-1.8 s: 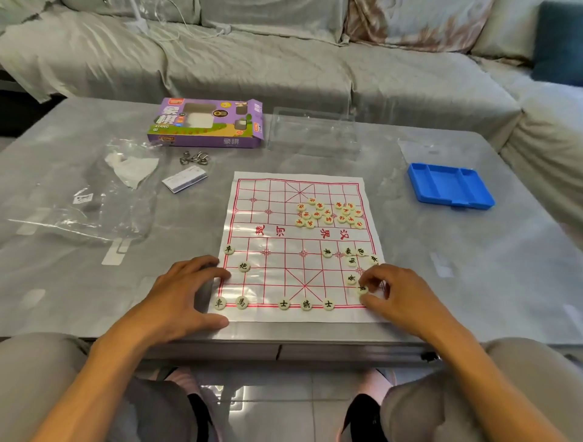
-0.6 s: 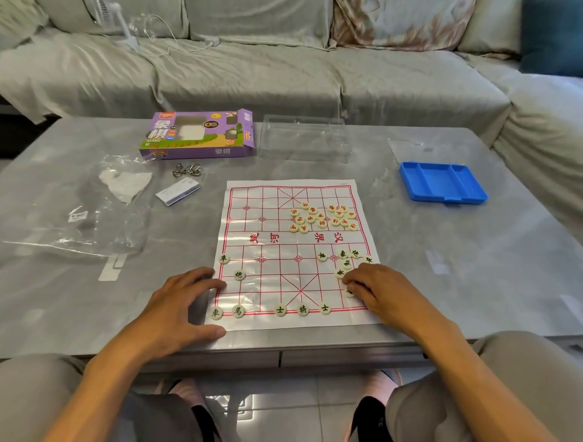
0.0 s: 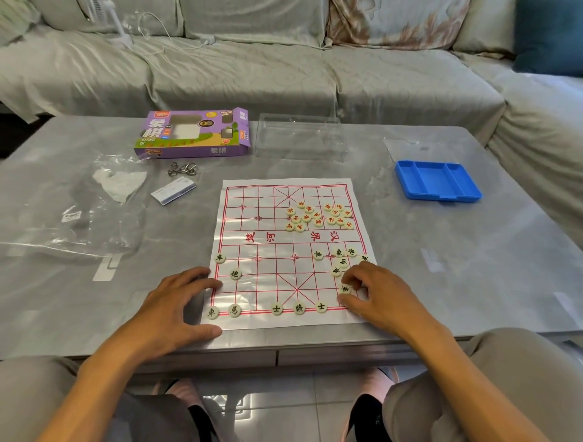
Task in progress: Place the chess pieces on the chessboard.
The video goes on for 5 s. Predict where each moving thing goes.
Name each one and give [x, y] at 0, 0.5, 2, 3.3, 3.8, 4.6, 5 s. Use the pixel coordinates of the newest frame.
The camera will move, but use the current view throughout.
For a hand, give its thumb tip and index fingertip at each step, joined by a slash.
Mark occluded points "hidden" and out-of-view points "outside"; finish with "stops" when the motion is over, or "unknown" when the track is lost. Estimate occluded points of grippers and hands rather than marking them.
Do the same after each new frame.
black soldier chess piece: [345, 290] [347, 284] [256, 258] stops
black soldier chess piece: [318, 254] [318, 254] [310, 253] [295, 257] stops
black cannon chess piece: [352, 252] [352, 252] hidden [354, 254] [360, 254] [350, 271] [352, 269]
right hand: [337, 293]/[341, 279] [334, 286]/[339, 274] [304, 254]/[304, 244] [346, 254]/[347, 244] [354, 258]/[353, 249] [342, 275]/[341, 258] [345, 270]/[342, 249]

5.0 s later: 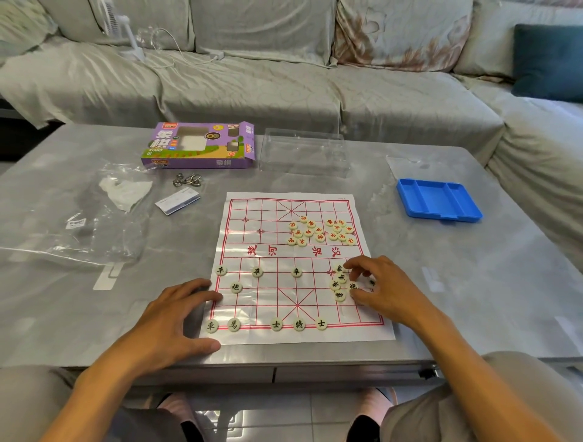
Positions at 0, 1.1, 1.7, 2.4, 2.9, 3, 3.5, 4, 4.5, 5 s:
black elephant chess piece: [342, 278] [314, 258] [260, 324] stops
black horse chess piece: [341, 269] [341, 269] [341, 269] [342, 276] [364, 303] [361, 316] [362, 323] stops
black elephant chess piece: [340, 295] [340, 295] [340, 295] [340, 295] [340, 295] [340, 295] [340, 295] [346, 313] [343, 322] [341, 323]
right hand: [346, 287]/[344, 266] [297, 269]/[301, 257] [251, 321]/[252, 296] [335, 276]/[336, 267] [350, 307]/[356, 294] [349, 320]/[353, 306] [344, 298]/[353, 288] [334, 310]/[336, 299] [331, 322]/[333, 306] [349, 325]/[347, 301]

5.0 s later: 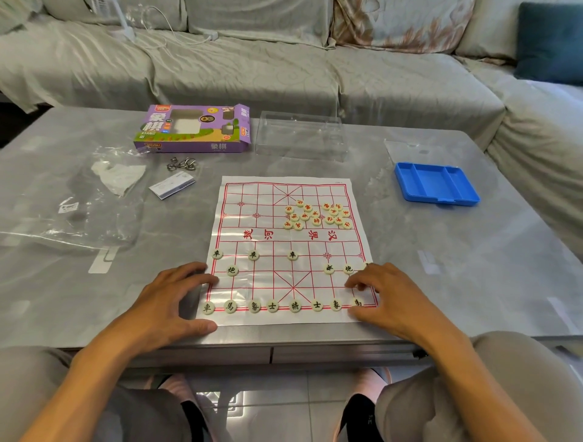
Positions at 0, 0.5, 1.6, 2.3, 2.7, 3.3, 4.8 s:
black chariot chess piece: hidden hidden hidden [383, 292] [383, 295] [375, 303] [375, 303]
black cannon chess piece: [349, 269] [349, 269] [349, 269] [349, 269] [349, 269] [349, 269] [328, 274]
right hand: [344, 305]/[343, 283] [338, 302]/[336, 283] [357, 281]/[367, 277] [371, 298]/[377, 281] [374, 300]/[378, 289] [362, 269]/[360, 253] [321, 272]/[322, 264]

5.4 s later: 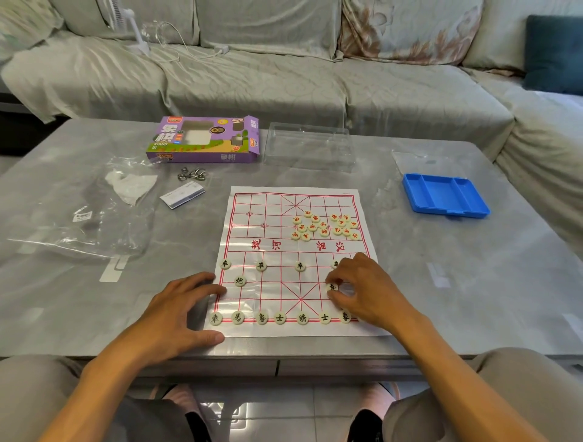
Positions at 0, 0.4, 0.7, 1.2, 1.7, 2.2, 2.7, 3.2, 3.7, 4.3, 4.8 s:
black cannon chess piece: [332, 287] [356, 281] stops
left hand: [223, 338]/[226, 288] [223, 337]/[227, 289] [223, 337]/[227, 289] [226, 337]/[227, 288] [227, 337]/[226, 286] [225, 331]/[227, 282] [227, 291]/[227, 251] [242, 227]/[251, 212] [243, 235]/[251, 225] [253, 236]/[255, 219] [254, 234]/[257, 216]
right hand: [325, 286]/[324, 274] [365, 260]/[371, 255] [359, 259]/[365, 252] [335, 266]/[334, 256] [347, 282]/[350, 267] [363, 278]/[367, 269] [365, 273]/[366, 266] [342, 224]/[340, 216] [341, 232]/[345, 207] [317, 232]/[317, 225] [317, 231]/[315, 223]

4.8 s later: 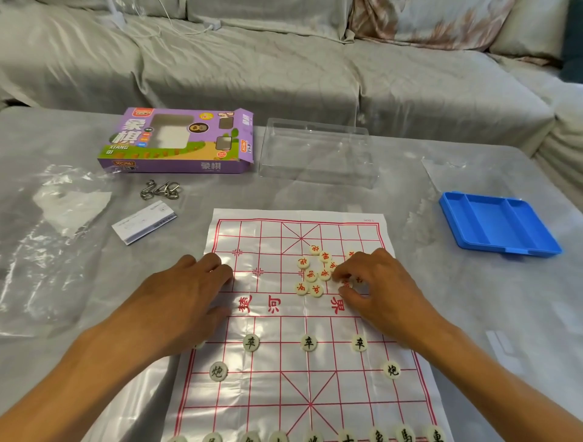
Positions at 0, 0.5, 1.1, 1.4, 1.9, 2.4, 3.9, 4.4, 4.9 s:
red general chess piece: [344, 282] [348, 283] [300, 219] [298, 224] stops
red soldier chess piece: [332, 265] [332, 265] [332, 265] [332, 265] [332, 265] [332, 260] [332, 218] [292, 256] [215, 271]
left hand: [242, 294]/[247, 264] [242, 293]/[248, 263] [241, 295]/[245, 264] [239, 291]/[243, 261] [241, 297]/[242, 268] [243, 296]/[245, 267] [242, 294]/[242, 265] [223, 307]/[236, 274] [179, 295]/[193, 275]
right hand: [333, 284]/[330, 269] [337, 282]/[338, 262] [292, 218]/[294, 207] [289, 221]/[293, 209] [345, 266]/[338, 251] [331, 270]/[329, 258] [326, 221]/[329, 207] [285, 264]/[281, 243] [206, 270]/[204, 253]

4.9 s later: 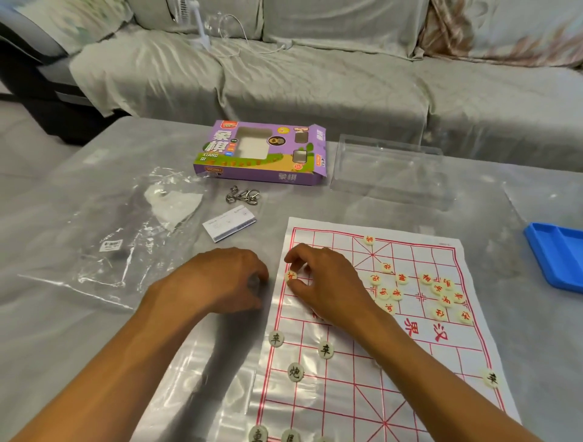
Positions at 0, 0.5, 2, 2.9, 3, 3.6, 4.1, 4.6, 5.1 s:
red chariot chess piece: [396, 294] hidden [298, 228] stops
red soldier chess piece: [390, 309] [390, 309] [390, 309] [390, 309] [390, 309] [385, 301] [332, 279] stops
left hand: [263, 295]/[273, 277] [289, 303]/[280, 265] [287, 300]/[283, 255] [292, 307]/[285, 260] [293, 306]/[287, 259] [289, 304]/[284, 256] [286, 300]/[283, 258] [291, 303]/[285, 259] [291, 304]/[286, 257]
right hand: [286, 274]/[284, 258] [375, 284]/[374, 269] [291, 228]/[293, 208] [397, 311]/[390, 289] [388, 311]/[380, 290] [372, 305]/[371, 280] [326, 279]/[329, 255] [399, 301]/[399, 287] [387, 299]/[377, 280]

